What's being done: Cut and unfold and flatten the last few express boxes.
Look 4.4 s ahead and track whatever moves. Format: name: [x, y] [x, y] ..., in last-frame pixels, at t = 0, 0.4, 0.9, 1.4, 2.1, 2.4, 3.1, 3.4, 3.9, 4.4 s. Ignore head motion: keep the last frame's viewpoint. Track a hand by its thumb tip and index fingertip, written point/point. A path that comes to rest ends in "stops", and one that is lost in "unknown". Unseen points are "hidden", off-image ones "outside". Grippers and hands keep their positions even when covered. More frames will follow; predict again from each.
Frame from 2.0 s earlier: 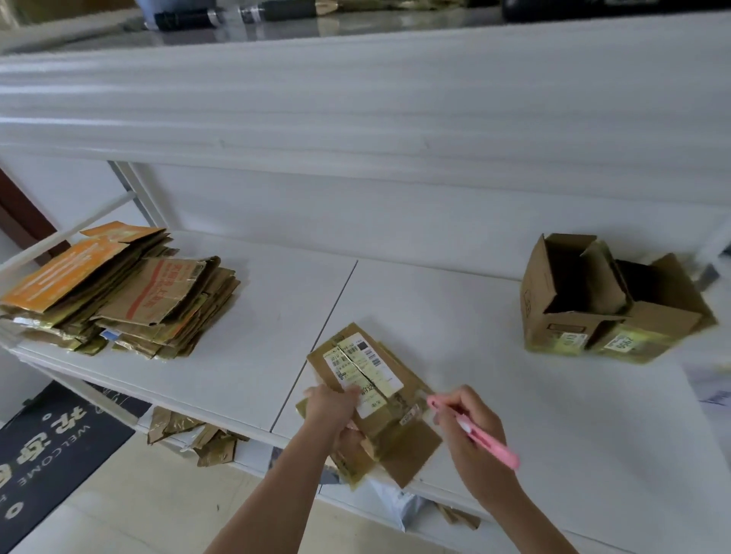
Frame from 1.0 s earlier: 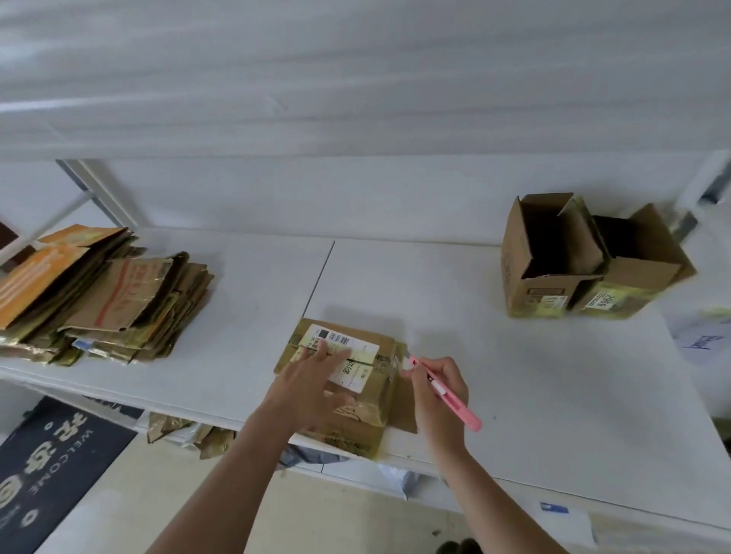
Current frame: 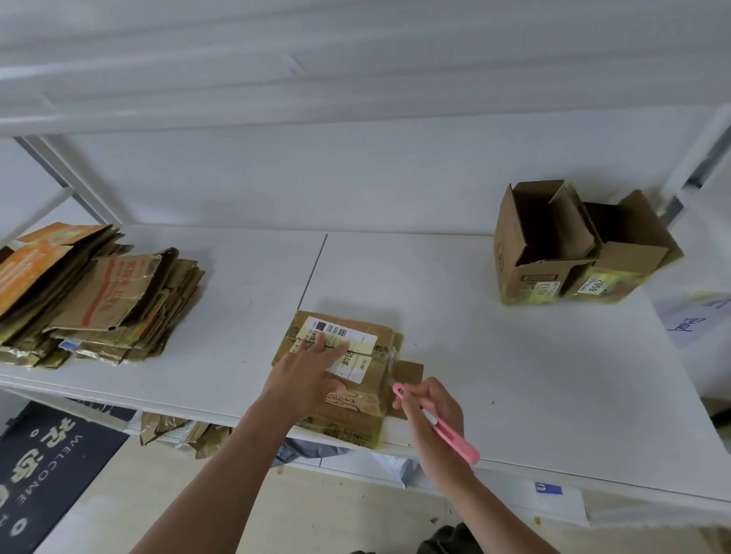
small cardboard box with shipping label and 351 sticker: [343, 372] [334, 368] [341, 377] [349, 376] [361, 374] [360, 376] [361, 378] [362, 380] [360, 375] [325, 393]
pink utility knife: [437, 425] [465, 418] [429, 403] [439, 359] [460, 373] [451, 365] [463, 399] [481, 421] [484, 406] [443, 409]
left hand: [345, 385]/[347, 337] [359, 367]/[328, 338] [332, 339]/[291, 330] [341, 364]/[305, 354] [370, 372]/[334, 327] [359, 383]/[334, 326] [356, 380]/[332, 326] [356, 382]/[335, 327] [340, 376]/[321, 329] [305, 361]/[287, 368]
right hand: [404, 396]/[403, 400] [433, 385]/[432, 390] [404, 371]/[404, 373] [418, 338]/[418, 340] [435, 350]/[435, 354] [428, 342]/[428, 347] [430, 374]/[431, 385] [435, 398]/[437, 410] [501, 381]/[484, 347] [353, 373]/[358, 347]

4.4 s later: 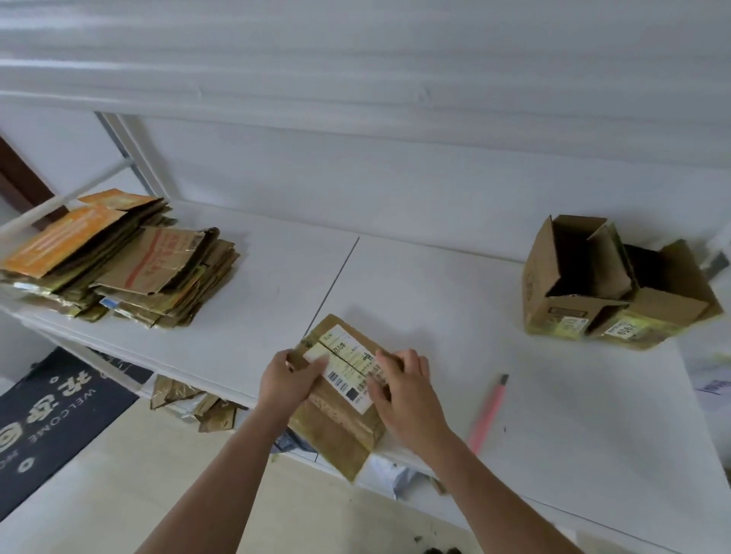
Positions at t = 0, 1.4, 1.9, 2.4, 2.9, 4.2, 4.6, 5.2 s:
small cardboard box with shipping label and 351 sticker: [340, 388] [342, 390] [337, 314] [342, 318] [347, 322] [351, 322] [337, 301] [328, 312]
left hand: [326, 355]/[307, 359] [322, 366]/[302, 353] [340, 335]/[339, 313] [342, 343]/[342, 324] [358, 358]/[326, 332] [317, 348]/[305, 301] [308, 320]/[296, 293] [298, 356]/[289, 330]
right hand: [371, 374]/[378, 350] [357, 348]/[358, 360] [353, 328]/[380, 284] [377, 344]/[381, 297] [404, 350]/[374, 328] [398, 305]/[415, 321] [399, 300]/[432, 265] [357, 291]/[396, 280]

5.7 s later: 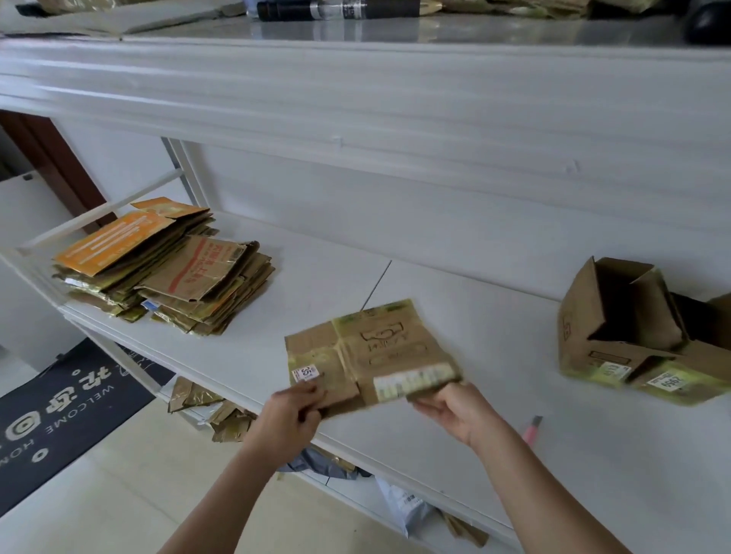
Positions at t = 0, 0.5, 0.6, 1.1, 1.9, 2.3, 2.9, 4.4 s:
small cardboard box with shipping label and 351 sticker: [371, 358] [362, 414] [363, 414] [365, 413] [198, 306] [97, 254] [136, 248] [129, 231]
left hand: [308, 411]/[320, 396] [307, 434]/[305, 444] [316, 436]/[317, 408] [323, 428]/[295, 395] [122, 337]/[122, 330] [47, 296]/[43, 295] [104, 263]/[97, 258] [147, 263]/[140, 233]
right hand: [431, 403]/[419, 377] [378, 432]/[395, 377] [380, 450]/[396, 379] [373, 445]/[390, 378] [243, 273]/[265, 257] [148, 235]/[170, 203] [167, 236]/[184, 222] [167, 260]/[177, 224]

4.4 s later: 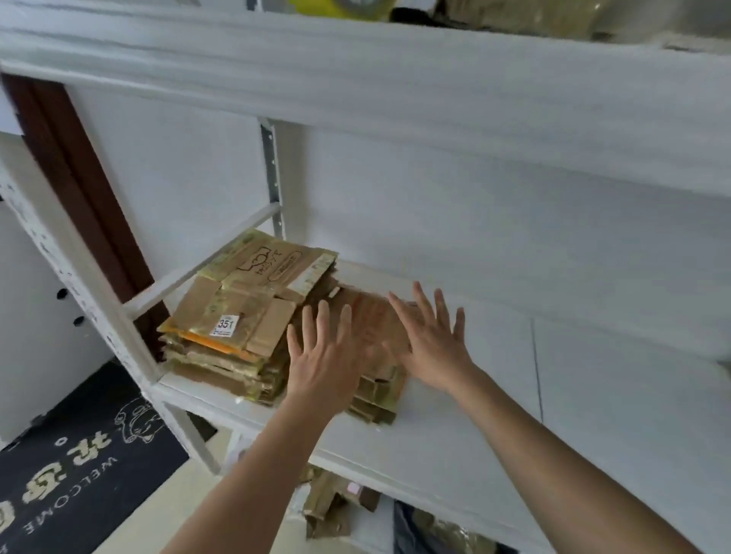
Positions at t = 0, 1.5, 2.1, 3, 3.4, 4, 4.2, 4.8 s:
small cardboard box with yellow-taped bottom: hidden [718, 426] [662, 461] [679, 511] [680, 512] [673, 511] [671, 510] [684, 514]
left hand: [366, 344]/[343, 300] outside/[724, 450] outside outside outside/[703, 484] outside/[697, 486] outside/[696, 485] outside/[725, 489]
right hand: [382, 337]/[390, 289] outside outside outside outside [710, 451]/[709, 455] outside outside

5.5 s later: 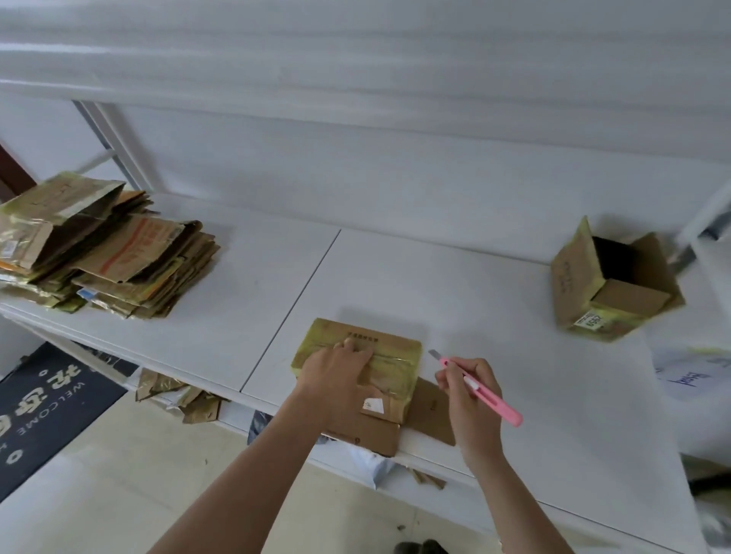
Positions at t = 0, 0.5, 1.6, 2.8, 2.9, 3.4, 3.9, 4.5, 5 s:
pink utility knife: [480, 391] [462, 396] [474, 440] [433, 399] [425, 402] [416, 368] [442, 380] [443, 370] [429, 366]
small cardboard box with yellow-taped bottom: [365, 377] [363, 380] [360, 378] [334, 358] [334, 358] [329, 352] stops
left hand: [385, 389]/[371, 346] [372, 384]/[372, 345] [377, 382]/[348, 368] [312, 344]/[286, 322] [314, 342]/[299, 313] [351, 374]/[332, 321] [348, 359]/[335, 315] stops
right hand: [450, 368]/[449, 369] [435, 368]/[435, 376] [443, 402]/[452, 408] [413, 371]/[411, 376] [406, 374]/[403, 376] [402, 341]/[398, 338] [420, 353]/[407, 359] [433, 352]/[424, 366] [417, 350]/[414, 364]

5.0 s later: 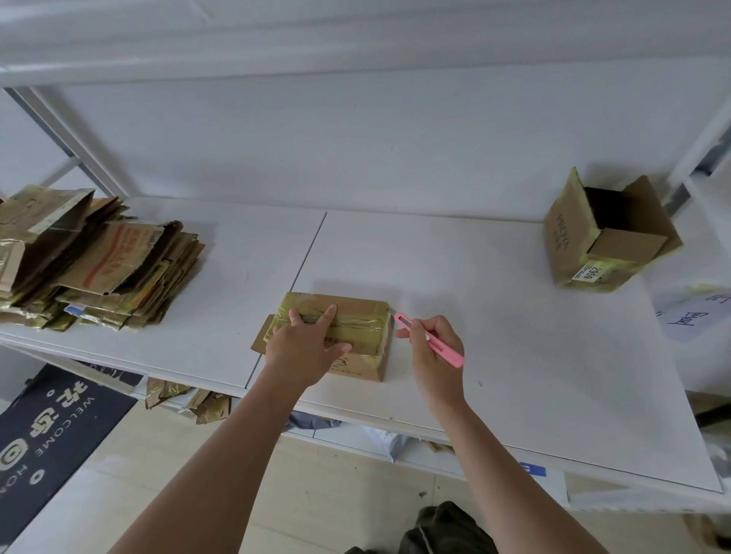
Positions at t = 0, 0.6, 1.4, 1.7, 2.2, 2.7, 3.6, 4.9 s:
pink utility knife: [431, 339] [434, 385] [438, 349] stops
small cardboard box with yellow-taped bottom: [332, 335] [333, 334] [325, 351] [320, 355] [322, 356] [340, 345] [301, 357] [295, 364]
left hand: [350, 341]/[332, 299] [350, 338]/[333, 298] [319, 355]/[267, 322] [316, 354]/[309, 362] [312, 357]/[305, 362] [329, 337]/[312, 351] [309, 369]/[237, 327] [266, 389]/[267, 408]
right hand: [417, 325]/[415, 339] [414, 369]/[416, 382] [344, 341]/[337, 314] [326, 351]/[336, 317] [334, 321]/[346, 329] [382, 316]/[384, 335] [318, 326]/[339, 284] [362, 390]/[342, 363]

